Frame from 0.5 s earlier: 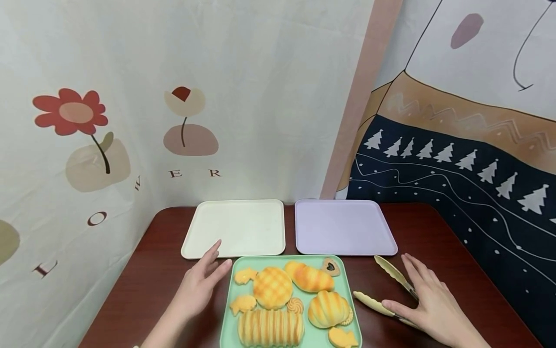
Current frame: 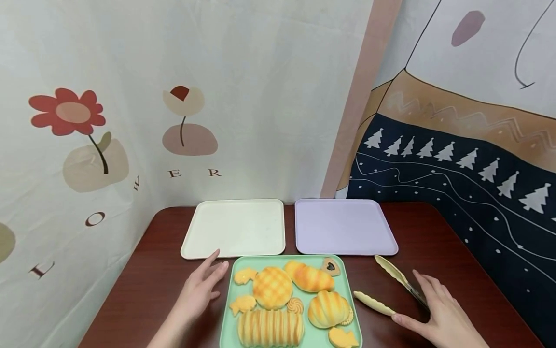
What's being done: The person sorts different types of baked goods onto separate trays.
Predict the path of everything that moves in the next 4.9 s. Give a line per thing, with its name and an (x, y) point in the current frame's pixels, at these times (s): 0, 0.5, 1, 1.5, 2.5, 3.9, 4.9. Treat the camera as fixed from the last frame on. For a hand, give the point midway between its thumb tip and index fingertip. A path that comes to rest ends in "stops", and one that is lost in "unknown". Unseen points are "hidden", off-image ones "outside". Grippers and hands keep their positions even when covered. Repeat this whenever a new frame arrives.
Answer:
metal tongs with yellow tips: (400, 300) (400, 300) (400, 298) (401, 298) (402, 290) (390, 280) (373, 295)
left hand: (214, 257) (218, 263) (222, 277) stops
right hand: (398, 292) (400, 299) (402, 303) (401, 306) (405, 300) (386, 283) (372, 301)

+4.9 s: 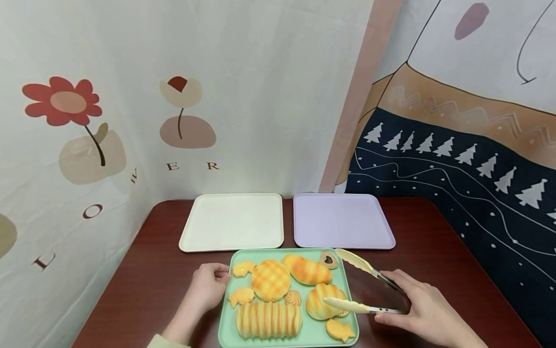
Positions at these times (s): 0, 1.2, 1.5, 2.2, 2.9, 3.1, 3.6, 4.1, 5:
metal tongs with yellow tips: (372, 289) (369, 308) (369, 306) (369, 303) (371, 295) (371, 292) (370, 284) (364, 270) (351, 250)
plump striped yellow bun: (327, 302) (327, 302) (327, 300) (328, 297) (328, 286) (328, 283) (327, 274) (322, 260) (310, 241)
right hand: (369, 294) (367, 314) (367, 313) (368, 309) (371, 302) (370, 299) (370, 290) (363, 276) (350, 256)

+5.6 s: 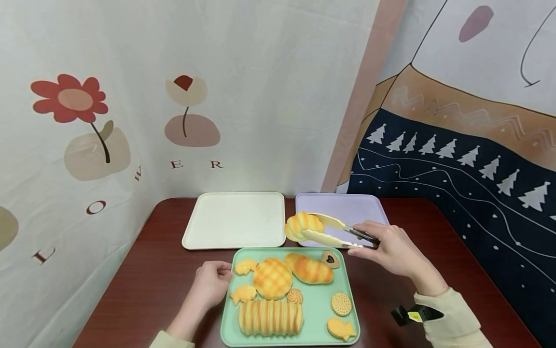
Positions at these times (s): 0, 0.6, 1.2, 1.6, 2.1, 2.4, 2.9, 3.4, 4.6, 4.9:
metal tongs with yellow tips: (344, 236) (332, 227) (321, 226) (314, 226) (306, 227) (300, 226) (297, 228) (295, 231) (302, 231) (314, 233)
plump striped yellow bun: (304, 228) (295, 219) (286, 218) (281, 218) (275, 219) (270, 222) (268, 225) (268, 229) stops
right hand: (342, 241) (331, 233) (319, 232) (311, 231) (303, 231) (298, 231) (294, 233) (293, 236) (299, 236) (311, 236)

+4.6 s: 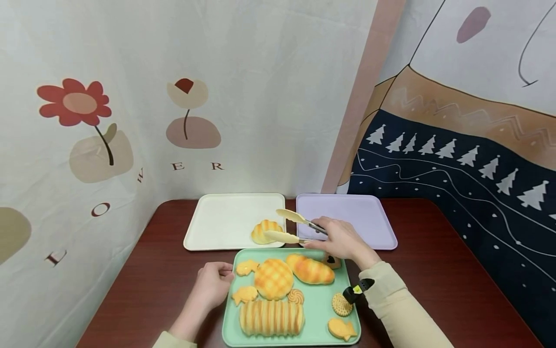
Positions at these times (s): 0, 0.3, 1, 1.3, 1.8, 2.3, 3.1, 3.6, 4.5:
metal tongs with yellow tips: (302, 231) (315, 233) (331, 243) (337, 254) (342, 269) (346, 276) stops
right hand: (299, 236) (311, 236) (328, 248) (333, 258) (340, 274) (343, 281) stops

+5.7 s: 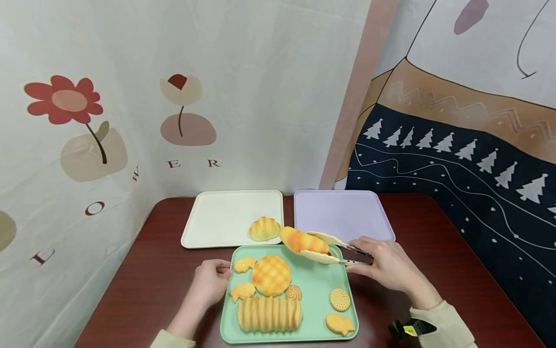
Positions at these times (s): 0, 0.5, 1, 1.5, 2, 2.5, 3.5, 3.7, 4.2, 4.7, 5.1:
metal tongs with yellow tips: (339, 252) (331, 244) (324, 239) (314, 234) (304, 230) (294, 227) (269, 226) (264, 227) (255, 226) (250, 227) (246, 229)
elongated orange croissant roll: (304, 243) (296, 234) (287, 230) (278, 225) (267, 224) (257, 222) (234, 222) (231, 223) (225, 223) (221, 226) (220, 228)
right hand: (339, 258) (331, 250) (323, 245) (313, 239) (303, 235) (292, 233) (269, 231) (264, 231) (255, 229) (250, 231) (249, 236)

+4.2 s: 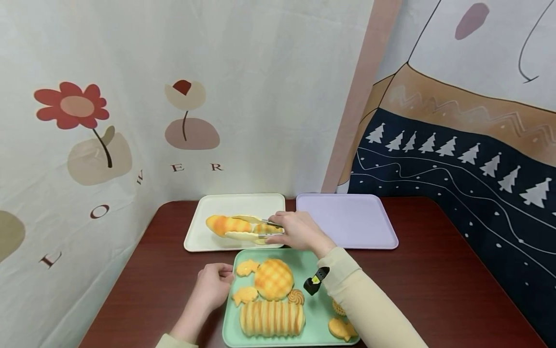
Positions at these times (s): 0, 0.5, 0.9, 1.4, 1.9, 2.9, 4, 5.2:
metal tongs with yellow tips: (258, 229) (253, 230) (249, 232) (248, 234) (249, 232) (273, 232) (300, 265) (299, 279)
right hand: (258, 233) (253, 234) (251, 239) (252, 241) (251, 238) (276, 237) (300, 271) (301, 284)

